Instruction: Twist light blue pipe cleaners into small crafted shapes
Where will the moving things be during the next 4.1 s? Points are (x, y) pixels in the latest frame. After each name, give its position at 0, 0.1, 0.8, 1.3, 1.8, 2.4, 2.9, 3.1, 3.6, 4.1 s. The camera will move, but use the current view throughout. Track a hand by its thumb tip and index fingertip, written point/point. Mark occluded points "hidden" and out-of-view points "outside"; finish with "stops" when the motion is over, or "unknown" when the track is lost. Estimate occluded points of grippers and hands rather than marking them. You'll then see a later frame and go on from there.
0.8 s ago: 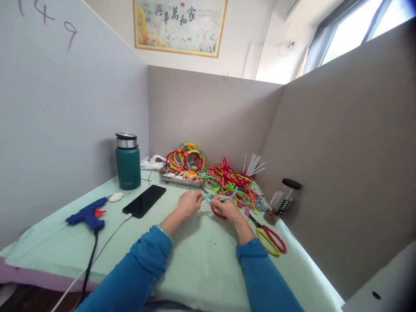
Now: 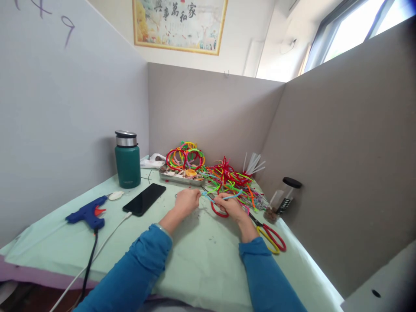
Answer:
light blue pipe cleaner: (226, 198) (225, 199) (233, 196) (234, 192) (236, 191) (220, 196) (206, 197) (207, 197) (207, 196) (211, 195)
left hand: (199, 194)/(198, 198) (201, 194)/(200, 199) (201, 199)/(199, 202) (203, 201)/(202, 204) (204, 200)/(204, 204) (202, 193)/(203, 196) (205, 199)/(204, 199) (206, 201)/(205, 202) (203, 197)/(204, 198) (204, 197)/(205, 196)
right hand: (215, 198)/(219, 204) (216, 198)/(220, 204) (224, 192)/(226, 198) (231, 189)/(232, 196) unknown

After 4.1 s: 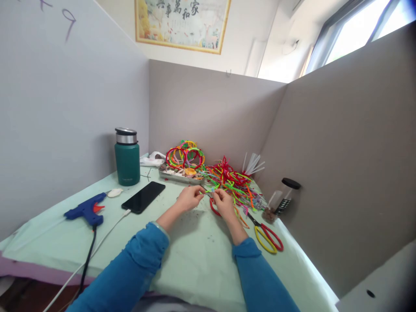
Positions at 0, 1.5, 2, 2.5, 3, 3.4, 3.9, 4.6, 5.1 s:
light blue pipe cleaner: (210, 194) (202, 197) stops
left hand: (203, 195)/(204, 195) (199, 191)/(199, 195) (201, 197)/(200, 198) (204, 195)/(201, 202) (203, 199)/(200, 203) (201, 198)/(201, 201) stops
right hand: (212, 193)/(212, 196) (205, 197)/(203, 199) (206, 198)/(206, 202) (206, 198)/(204, 197) (207, 200)/(205, 203) (207, 200)/(207, 204) (207, 198)/(206, 202) (206, 198)/(204, 199) (204, 199)/(203, 202)

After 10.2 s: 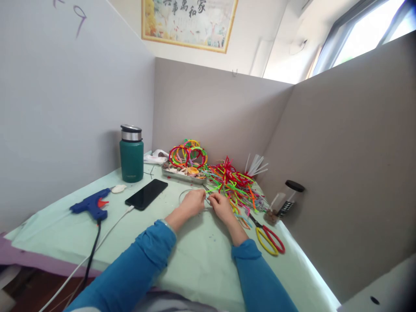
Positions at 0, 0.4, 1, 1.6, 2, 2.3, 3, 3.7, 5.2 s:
light blue pipe cleaner: (207, 199) (209, 199) (207, 199) (207, 197) (207, 198) (209, 200) (210, 200) (209, 199) (220, 186)
right hand: (210, 197)/(209, 202) (210, 197)/(208, 200) (211, 198)/(208, 201) (209, 198)/(208, 204) (210, 198)/(207, 202) (211, 198)/(207, 200) (214, 197)/(212, 199) (210, 199)/(208, 201) (216, 190)/(210, 198)

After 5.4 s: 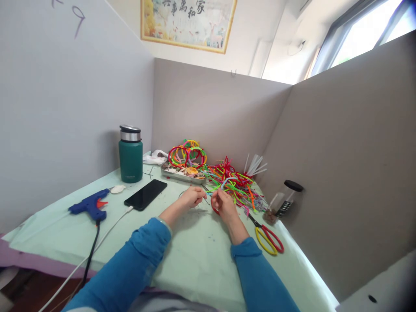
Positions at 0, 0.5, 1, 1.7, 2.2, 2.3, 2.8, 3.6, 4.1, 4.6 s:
light blue pipe cleaner: (222, 185) (219, 185) (218, 187) (221, 186) (222, 185) (224, 186) (225, 192) (228, 189) stops
left hand: (207, 193)/(206, 199) (208, 196)/(207, 198) (202, 194)/(200, 197) (209, 200)/(205, 203) (214, 203)/(210, 208) (210, 200)/(208, 204) (206, 197)/(205, 198) (209, 199)/(206, 203) (205, 195)/(204, 197) (206, 198)/(206, 204)
right hand: (218, 188)/(214, 196) (216, 190)/(213, 193) (210, 194)/(206, 197) (216, 191)/(212, 192) (220, 190)/(219, 190) (221, 189)/(220, 189) (224, 188)/(222, 189) (231, 185)/(226, 187) (214, 192)/(217, 199) (218, 190)/(220, 197)

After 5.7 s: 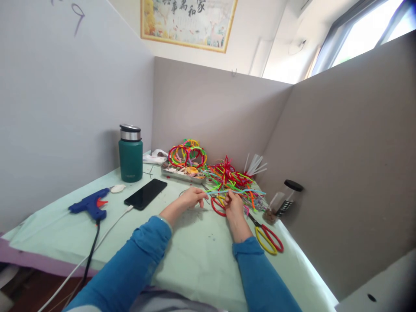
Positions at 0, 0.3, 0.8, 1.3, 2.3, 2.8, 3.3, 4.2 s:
light blue pipe cleaner: (234, 192) (234, 189) (239, 185) (246, 186) (250, 192) (248, 190) (247, 188) (246, 187)
thin metal wire headband: (185, 192) (184, 192) (185, 191) (190, 189) (199, 183) stops
left hand: (207, 195)/(207, 199) (203, 194)/(204, 198) (206, 196)/(204, 201) (202, 211)/(201, 210) (207, 191)/(208, 192) (207, 190)/(207, 187) (204, 192)/(206, 188) (204, 191)/(205, 189)
right hand: (228, 188)/(231, 195) (224, 188)/(225, 192) (214, 191)/(215, 199) (215, 190)/(216, 197) (211, 191)/(212, 194) stops

